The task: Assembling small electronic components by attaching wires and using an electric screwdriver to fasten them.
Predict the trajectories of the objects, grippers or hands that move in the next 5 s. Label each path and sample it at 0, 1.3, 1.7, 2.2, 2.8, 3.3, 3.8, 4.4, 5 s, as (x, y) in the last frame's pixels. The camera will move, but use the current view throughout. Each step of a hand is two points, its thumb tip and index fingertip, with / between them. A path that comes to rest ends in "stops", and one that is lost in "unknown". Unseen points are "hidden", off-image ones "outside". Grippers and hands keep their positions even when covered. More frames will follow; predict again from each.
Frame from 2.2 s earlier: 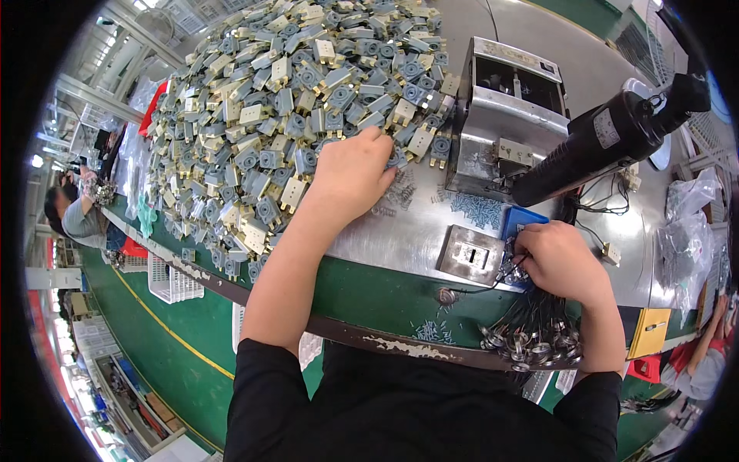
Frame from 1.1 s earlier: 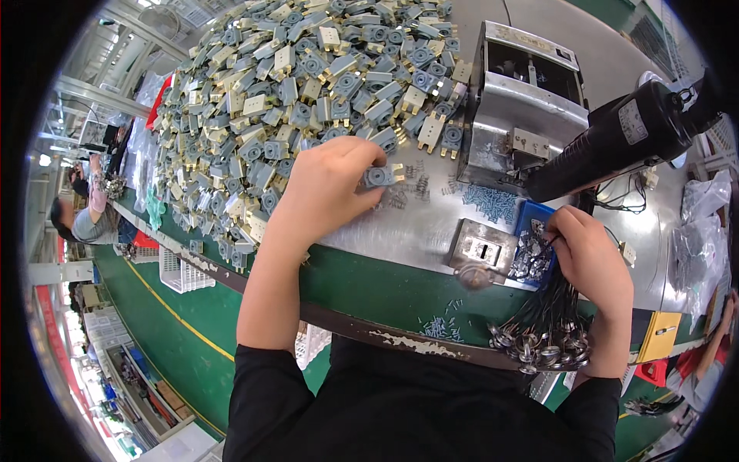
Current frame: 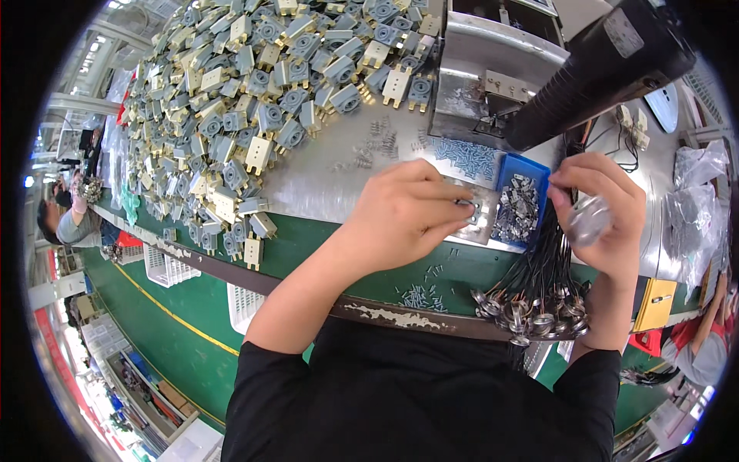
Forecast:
grey and cream thermostat switch body: (465, 208) (455, 206) (455, 206) (455, 206) (455, 206) (457, 207) (455, 206) (451, 202) (445, 203)
metal disc sensor with black wire: (589, 219) (517, 267) (521, 186) (506, 186) (465, 185) (464, 206) (465, 208) stops
left hand: (456, 225)/(466, 209) (438, 188)/(452, 167) (467, 220)/(467, 201) (460, 225)/(461, 205) (464, 212)/(477, 169) (460, 223)/(474, 192) (465, 230)/(475, 197) stops
right hand: (560, 188)/(561, 178) (542, 278)/(541, 253) (548, 201)/(523, 194) (530, 201)/(514, 194) (499, 204)/(494, 190) (501, 221)/(493, 209) (500, 224)/(492, 211) (503, 219)/(491, 209) (502, 203)/(495, 193)

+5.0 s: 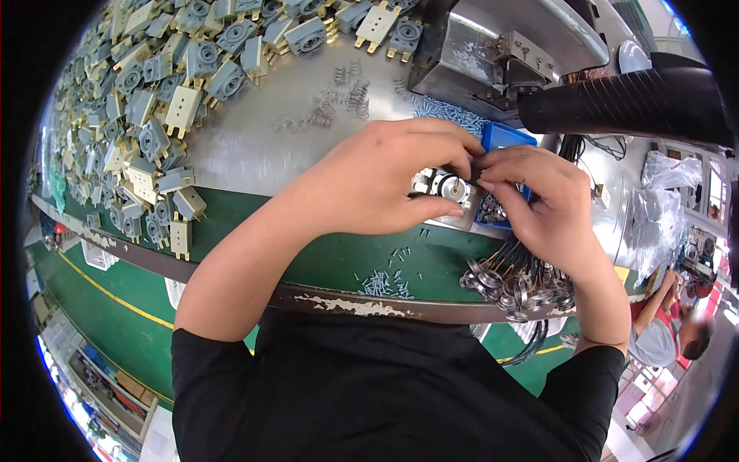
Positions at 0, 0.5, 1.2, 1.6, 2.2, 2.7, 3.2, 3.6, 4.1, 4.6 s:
black electric screwdriver: (629, 102) (629, 102) (629, 102) (671, 87) (659, 63) (657, 61) (672, 62) (661, 109) (629, 209) (621, 235)
right hand: (492, 184)/(488, 174) (484, 184)/(485, 164) (655, 224)/(699, 203) unknown

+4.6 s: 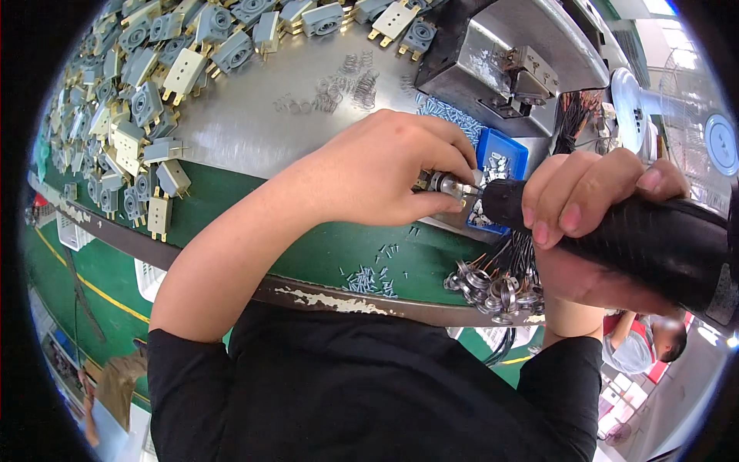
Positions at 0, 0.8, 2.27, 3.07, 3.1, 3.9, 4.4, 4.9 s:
grey and cream thermostat switch body: (435, 181) (428, 181) (438, 181) (445, 181) (444, 181) (445, 194) (428, 216) (441, 184)
metal disc sensor with black wire: (450, 185) (444, 185) (455, 186) (459, 187) (458, 187) (456, 194) (447, 219) (451, 189)
black electric screwdriver: (618, 237) (678, 107) (647, 172) (600, 189) (599, 193) (656, 107) (644, 98) (644, 98)
left hand: (451, 205)/(464, 178) (436, 207)/(460, 181) (451, 206)/(463, 175) (451, 206)/(463, 174) (451, 207)/(464, 174) (447, 211)/(476, 183) (440, 233)/(457, 214) (429, 196)/(438, 153)

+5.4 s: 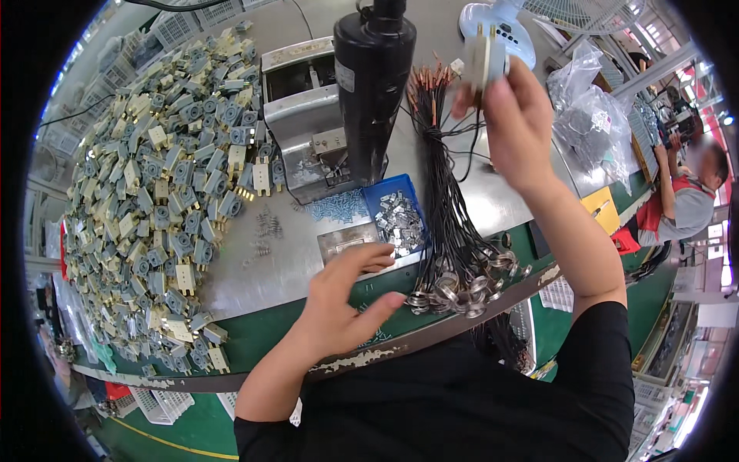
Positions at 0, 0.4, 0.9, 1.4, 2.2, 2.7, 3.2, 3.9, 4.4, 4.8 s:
grey and cream thermostat switch body: (485, 60) (484, 143) (596, 151) (568, 65) hidden hidden hidden hidden hidden hidden
metal disc sensor with black wire: (499, 62) (497, 151) (592, 159) (574, 73) hidden hidden hidden hidden hidden hidden
metal disc sensor with black wire: hidden hidden hidden hidden hidden (424, 268) (431, 221) (338, 264) (328, 267) (356, 254)
left hand: (398, 298)/(385, 246) (442, 265)/(421, 207) (420, 218)/(421, 212) (428, 242)/(408, 225) (418, 244)/(426, 220) (417, 297)/(417, 280) (417, 306)/(423, 284) (317, 251)/(344, 250) (321, 254)/(337, 270) (360, 256)/(371, 239)
right hand: (485, 81)/(462, 63) (474, 190)/(469, 126) (597, 170)/(575, 139) (582, 73)/(557, 65) (472, 41)/(477, 47) (445, 250)/(442, 238) (461, 208)/(466, 206) (373, 244)/(366, 233) (370, 259)/(361, 251) (385, 242)/(374, 233)

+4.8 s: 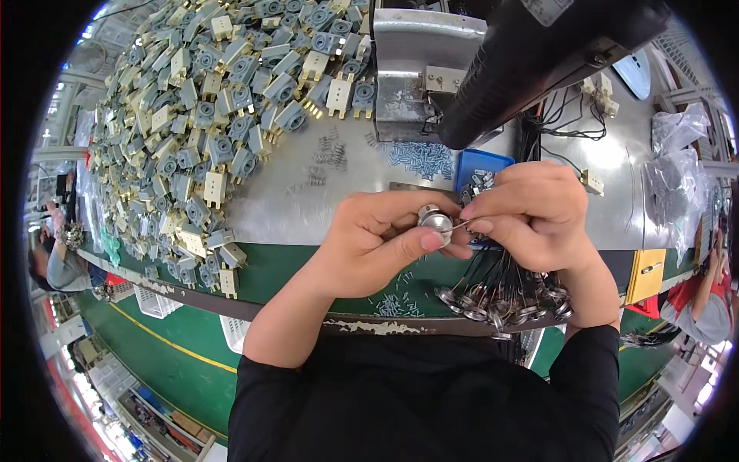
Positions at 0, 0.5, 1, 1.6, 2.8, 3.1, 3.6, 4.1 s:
metal disc sensor with black wire: (435, 226) (447, 250) (436, 243) (424, 190) (437, 209) (433, 210) (450, 221) (434, 214)
left hand: (442, 233)/(455, 212) (438, 271)/(465, 231) (453, 277)/(422, 235) (410, 188)/(412, 181) (439, 205)/(446, 204) (430, 206)/(448, 224) (406, 250)/(392, 233) (242, 257)/(229, 260)
right hand: (474, 224)/(467, 211) (481, 246)/(488, 236) (460, 236)/(471, 232) (463, 232)/(440, 198) (472, 214)/(447, 192) (470, 209)/(445, 193) (483, 229)/(457, 197) (495, 207)/(499, 192)

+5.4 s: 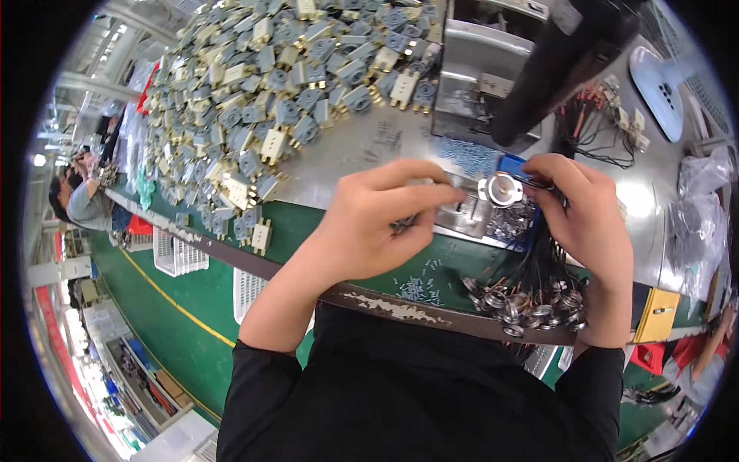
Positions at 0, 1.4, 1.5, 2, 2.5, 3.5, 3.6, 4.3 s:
metal disc sensor with black wire: (501, 188) (485, 242) (485, 240) (482, 239) (480, 238) (476, 237) (476, 239) (471, 242)
grey and cream thermostat switch body: (404, 222) (460, 204) stops
left hand: (423, 211)/(450, 184) (427, 143)/(422, 119) (424, 143)/(421, 124) (432, 162)/(425, 147) (437, 180)/(421, 160) (433, 161)/(437, 151) (443, 164)/(448, 154) (466, 167)/(468, 161)
right hand: (538, 191)/(533, 170) (533, 233)/(514, 226) stops

